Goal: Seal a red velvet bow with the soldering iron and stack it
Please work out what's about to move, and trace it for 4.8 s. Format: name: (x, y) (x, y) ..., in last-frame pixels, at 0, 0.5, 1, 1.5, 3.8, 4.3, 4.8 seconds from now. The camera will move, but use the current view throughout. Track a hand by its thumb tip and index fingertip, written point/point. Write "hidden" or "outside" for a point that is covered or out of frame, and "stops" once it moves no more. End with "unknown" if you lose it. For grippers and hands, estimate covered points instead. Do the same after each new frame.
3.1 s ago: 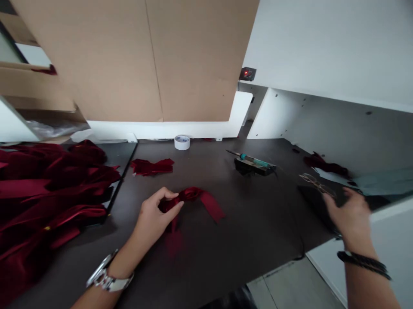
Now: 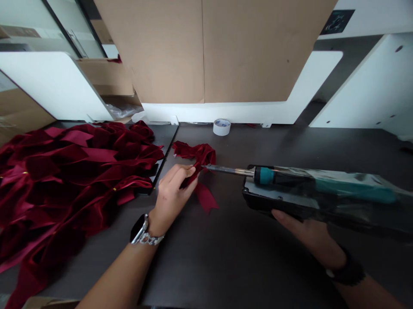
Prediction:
soldering iron on black base: hidden (314, 193) (320, 195) (311, 196) (326, 188) (339, 165) (329, 162)
red velvet bow: (199, 166) (199, 165) (198, 166) (198, 166) (195, 167) (204, 174) (221, 187)
left hand: (195, 176)/(197, 175) (195, 177)/(197, 175) (194, 174)/(193, 173) (195, 175)/(194, 174) (192, 169)/(187, 168) (198, 179)/(198, 177) (223, 212)/(221, 215)

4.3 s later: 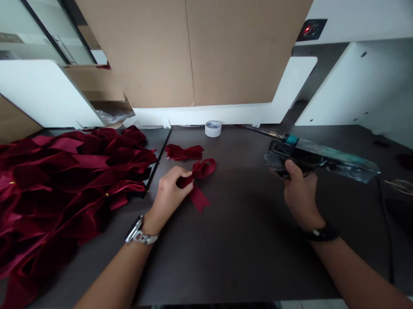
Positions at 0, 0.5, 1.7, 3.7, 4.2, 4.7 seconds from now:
soldering iron on black base: (316, 159) (319, 158) (321, 160) hidden hidden (323, 170)
red velvet bow: (196, 174) (212, 186) (198, 198) hidden hidden hidden
red velvet bow: hidden hidden hidden hidden (98, 196) (118, 191)
left hand: (190, 179)/(190, 178) (215, 210)/(214, 213) (186, 202)/(188, 199) outside/(18, 297) (99, 200)/(105, 196) (113, 188)/(109, 190)

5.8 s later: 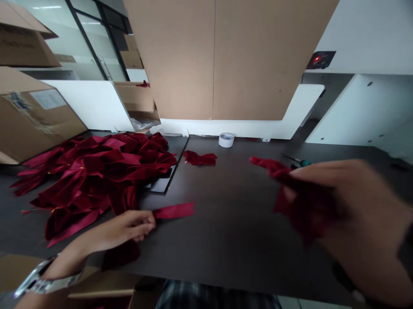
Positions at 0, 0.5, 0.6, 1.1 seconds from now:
red velvet bow: (305, 204) (219, 244) (219, 243) (242, 290)
red velvet bow: (139, 221) (140, 211) (141, 211) (149, 206)
left hand: (156, 225)/(153, 231) (157, 198)/(150, 206) (164, 197)/(158, 205) (174, 183)/(171, 191)
right hand: (272, 200)/(264, 189) (231, 239)/(216, 218) (227, 247)/(209, 225) outside/(232, 281)

